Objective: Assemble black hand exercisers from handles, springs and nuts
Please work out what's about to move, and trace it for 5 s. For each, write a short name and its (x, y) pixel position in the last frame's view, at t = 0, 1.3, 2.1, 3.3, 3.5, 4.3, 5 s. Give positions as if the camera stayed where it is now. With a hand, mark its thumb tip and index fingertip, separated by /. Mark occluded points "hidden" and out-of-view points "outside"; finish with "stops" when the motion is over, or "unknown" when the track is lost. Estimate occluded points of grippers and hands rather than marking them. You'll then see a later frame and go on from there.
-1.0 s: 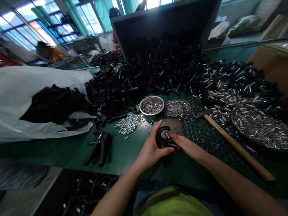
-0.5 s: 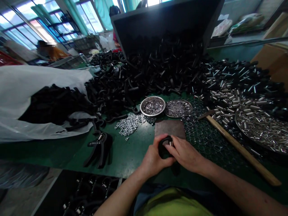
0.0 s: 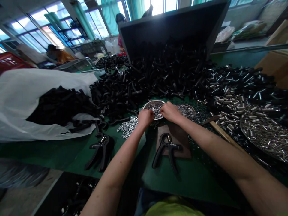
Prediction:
wooden-handled hammer: (234, 144) (234, 144) (219, 145) (238, 166) (257, 163) (244, 154) (244, 154)
black hand exerciser: (166, 148) (168, 149) (168, 148) (167, 143) (167, 144) (173, 146) (173, 146)
left hand: (153, 116)/(153, 116) (166, 141)/(164, 143) (165, 149)/(168, 146) (165, 149)/(166, 141) (172, 150)/(174, 145) (177, 113)/(176, 116) (173, 127)/(168, 129)
right hand: (162, 112)/(162, 114) (165, 136)/(164, 135) (205, 132)/(198, 120) (212, 147)/(206, 135) (229, 141)/(224, 131) (179, 114)/(179, 114) (178, 131)/(177, 132)

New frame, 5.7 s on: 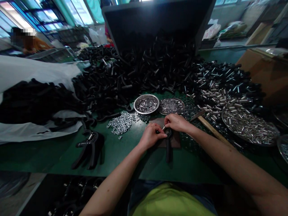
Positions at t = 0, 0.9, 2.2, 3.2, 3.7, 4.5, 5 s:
wooden-handled hammer: (224, 141) (224, 141) (197, 149) (198, 149) (198, 150) (202, 145) (212, 135)
black hand exerciser: (164, 140) (163, 138) (165, 139) (164, 138) (163, 138) (163, 138) (135, 131)
left hand: (166, 135)/(164, 134) (167, 137)/(163, 134) (166, 138)/(163, 133) (165, 135)/(162, 135) (159, 145)/(156, 140) (158, 145)/(157, 143) (129, 135)/(127, 136)
right hand: (166, 126)/(165, 125) (211, 131)/(211, 126) (185, 139)/(179, 128) (186, 137)/(179, 128) (190, 141)/(181, 130) (189, 139)/(180, 125) (203, 132)/(200, 121)

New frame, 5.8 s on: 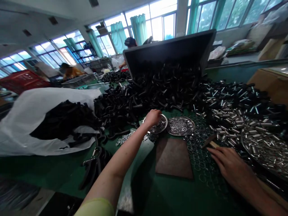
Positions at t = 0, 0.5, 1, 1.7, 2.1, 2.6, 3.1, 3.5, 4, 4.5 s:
wooden-handled hammer: (241, 169) (249, 176) stops
black slotted handle: hidden (169, 103) (143, 113) (144, 139) (148, 150) (164, 170) (170, 182) (175, 181) (177, 180) (179, 181)
steel coil spring: hidden hidden hidden hidden (202, 153) (180, 171) (184, 163) (185, 168) (182, 167) (178, 161)
left hand: (161, 115)/(162, 114) (170, 105)/(170, 105) (136, 108)/(135, 106) (145, 138)/(146, 136) (157, 148)/(155, 143) (178, 174)/(176, 168) (181, 174)/(179, 174) (192, 185)/(186, 180) (185, 180)/(181, 181) (179, 162)/(187, 177)
right hand: (213, 156)/(208, 149) (220, 135)/(215, 134) (208, 127)/(211, 129) (204, 143)/(209, 145) (200, 148)/(202, 149) (181, 167)/(181, 166) (181, 166)/(183, 162) (181, 170)/(181, 168) (208, 154)/(208, 156) (183, 166)/(180, 164)

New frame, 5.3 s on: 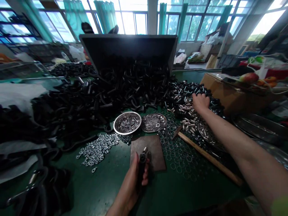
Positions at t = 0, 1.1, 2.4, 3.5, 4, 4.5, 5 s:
black slotted handle: (142, 166) (136, 176) (144, 161) stops
steel coil spring: (145, 151) (130, 154) (148, 150) hidden hidden (148, 151) (149, 150)
adjusting screw with black knob: hidden (141, 165) (147, 164) (147, 163) (146, 163) (142, 161) (137, 158)
left hand: (138, 152)/(149, 160) (135, 160)/(136, 166) (150, 169)/(143, 154) (151, 170)/(143, 155) (150, 169)/(143, 156) (151, 170)/(146, 151) (152, 170)/(147, 151)
right hand: (194, 100)/(193, 97) (145, 165)/(141, 159) (131, 125)/(131, 125) (147, 152)/(142, 153) (144, 154)/(139, 154) (146, 129)/(144, 128) (150, 124)/(148, 123)

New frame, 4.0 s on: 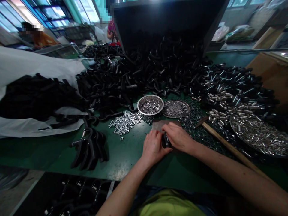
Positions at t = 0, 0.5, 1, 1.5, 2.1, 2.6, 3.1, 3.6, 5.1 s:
black slotted handle: (165, 141) (166, 142) (167, 142) (161, 144) (167, 150) (159, 142) (144, 139) (149, 142) (159, 142)
steel coil spring: hidden (170, 133) (171, 133) (163, 127) (162, 127) (161, 128) (146, 124) (150, 126) hidden
adjusting screw with black knob: (167, 143) (164, 140) (161, 137) (157, 134) (156, 133) (155, 132) (137, 128) (142, 131) hidden
left hand: (170, 149)/(164, 136) (172, 150)/(168, 133) (172, 150)/(169, 133) (155, 130)/(161, 134) (166, 138)/(170, 140) (153, 128)/(158, 133) (135, 126)/(144, 127) (140, 128)/(149, 129) (158, 130)/(162, 131)
right hand: (167, 135)/(162, 134) (168, 114)/(166, 113) (173, 109)/(171, 108) (168, 135)/(169, 137) (170, 132)/(169, 135) (175, 113)/(172, 113) (172, 108)/(171, 109) (160, 129)/(159, 129) (167, 134)/(162, 127)

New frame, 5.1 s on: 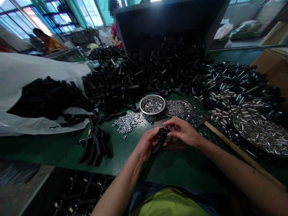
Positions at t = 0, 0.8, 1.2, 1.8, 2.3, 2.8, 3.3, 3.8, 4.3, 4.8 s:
wooden-handled hammer: (236, 149) (233, 147) (232, 144) (214, 158) (225, 145) (230, 144) stops
black slotted handle: (161, 140) (173, 142) (173, 141) (173, 142) (172, 133) (185, 147) (184, 147) (184, 161) (180, 158) (180, 160)
black hooked handle: hidden hidden hidden hidden hidden (132, 108) (133, 114) (165, 146) (165, 149) (164, 154)
steel coil spring: hidden (178, 132) (179, 132) (178, 128) (178, 124) (181, 131) (180, 128) (176, 137) (173, 140) (177, 142)
adjusting screw with black knob: hidden (177, 145) (177, 144) (178, 140) (178, 136) (183, 141) (188, 146) (194, 153) (186, 152) (183, 146)
left hand: (160, 128)/(164, 129) (182, 147)/(174, 134) (180, 148)/(172, 136) (179, 147)/(172, 136) (185, 141)/(171, 130) (131, 109)/(135, 106) (140, 114)/(139, 106) (187, 157)/(175, 145) (181, 157)/(165, 129) (181, 162)/(170, 135)
right hand: (168, 132)/(164, 126) (206, 129)/(205, 123) (215, 129)/(209, 122) (195, 143)/(187, 133) (203, 130)/(201, 118) (183, 136)/(180, 134) (184, 133)/(179, 133) (180, 144)/(177, 147) (184, 140)/(177, 145) (174, 146)/(173, 149)

